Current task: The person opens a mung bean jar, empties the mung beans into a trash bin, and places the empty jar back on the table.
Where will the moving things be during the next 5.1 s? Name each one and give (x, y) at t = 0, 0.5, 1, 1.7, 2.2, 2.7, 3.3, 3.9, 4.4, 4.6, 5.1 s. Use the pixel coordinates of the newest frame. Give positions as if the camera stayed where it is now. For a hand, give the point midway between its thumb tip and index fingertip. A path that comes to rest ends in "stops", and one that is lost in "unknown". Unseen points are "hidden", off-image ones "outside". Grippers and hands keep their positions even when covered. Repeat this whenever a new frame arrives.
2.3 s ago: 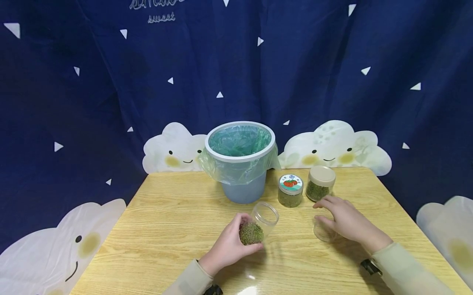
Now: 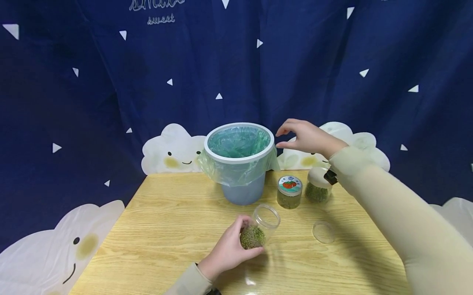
tall clear plastic jar: (259, 227) (259, 228) (260, 228) (258, 228) (258, 228) (257, 228) (255, 226) (254, 224) (238, 204) (230, 191) (217, 168)
left hand: (261, 235) (260, 236) (261, 236) (260, 237) (260, 237) (258, 237) (256, 234) (256, 233) (241, 212) (234, 199) (221, 176)
right hand: (279, 142) (267, 149) (267, 152) (269, 153) stops

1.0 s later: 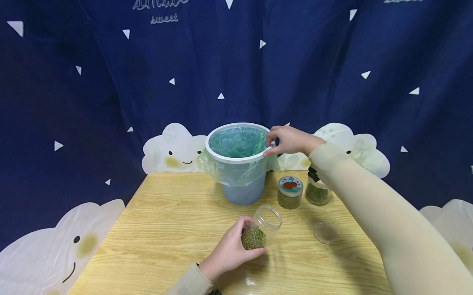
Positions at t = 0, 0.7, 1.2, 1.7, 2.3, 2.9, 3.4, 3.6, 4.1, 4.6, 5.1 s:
tall clear plastic jar: (261, 228) (260, 228) (260, 228) (258, 228) (256, 226) (255, 224) (240, 204) (232, 191) (220, 167) (212, 153) (208, 144)
left hand: (262, 236) (261, 237) (261, 237) (260, 237) (258, 234) (258, 233) (243, 212) (236, 199) (223, 175) (214, 160) (208, 152)

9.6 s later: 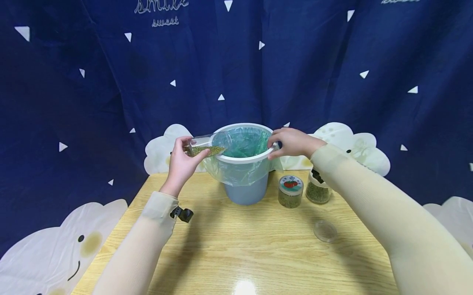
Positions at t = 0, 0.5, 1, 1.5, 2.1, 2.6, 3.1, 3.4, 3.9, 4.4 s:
left hand: (202, 144) (202, 143) (202, 141) (202, 140) (203, 140) (204, 139) (204, 136) (205, 135) (206, 133) (207, 130)

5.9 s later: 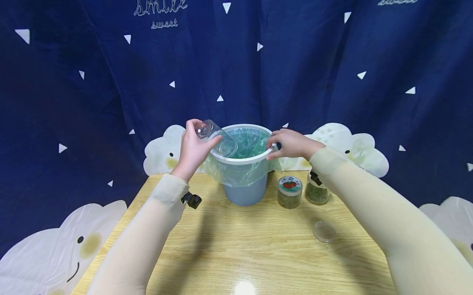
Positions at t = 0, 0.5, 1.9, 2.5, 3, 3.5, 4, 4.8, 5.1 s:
tall clear plastic jar: (217, 138) (220, 137) (225, 137) (224, 138) (214, 137) (212, 143) (210, 146) (201, 160) (199, 169)
left hand: (213, 130) (222, 127) (220, 136) (217, 141) (211, 148) (210, 154) (212, 155) (211, 173) (211, 180)
right hand: (270, 156) (270, 156) (271, 157) (270, 156) (270, 156) (269, 156) (273, 155) (297, 162) (303, 170)

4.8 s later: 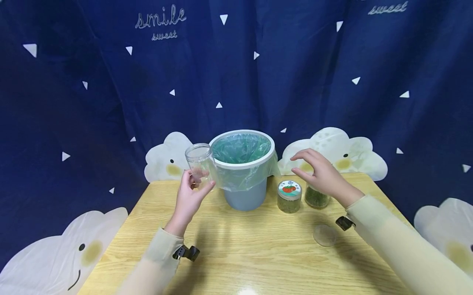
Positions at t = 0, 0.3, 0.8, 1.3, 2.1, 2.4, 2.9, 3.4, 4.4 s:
tall clear plastic jar: (200, 165) (198, 174) (202, 192) (202, 208) (209, 221) stops
left hand: (210, 177) (210, 185) (211, 199) (211, 213) (213, 226) (213, 229) (212, 227) (210, 210) (227, 202)
right hand: (294, 165) (301, 174) (305, 192) (307, 207) (310, 211) (310, 213) (309, 215) (308, 213) (316, 197)

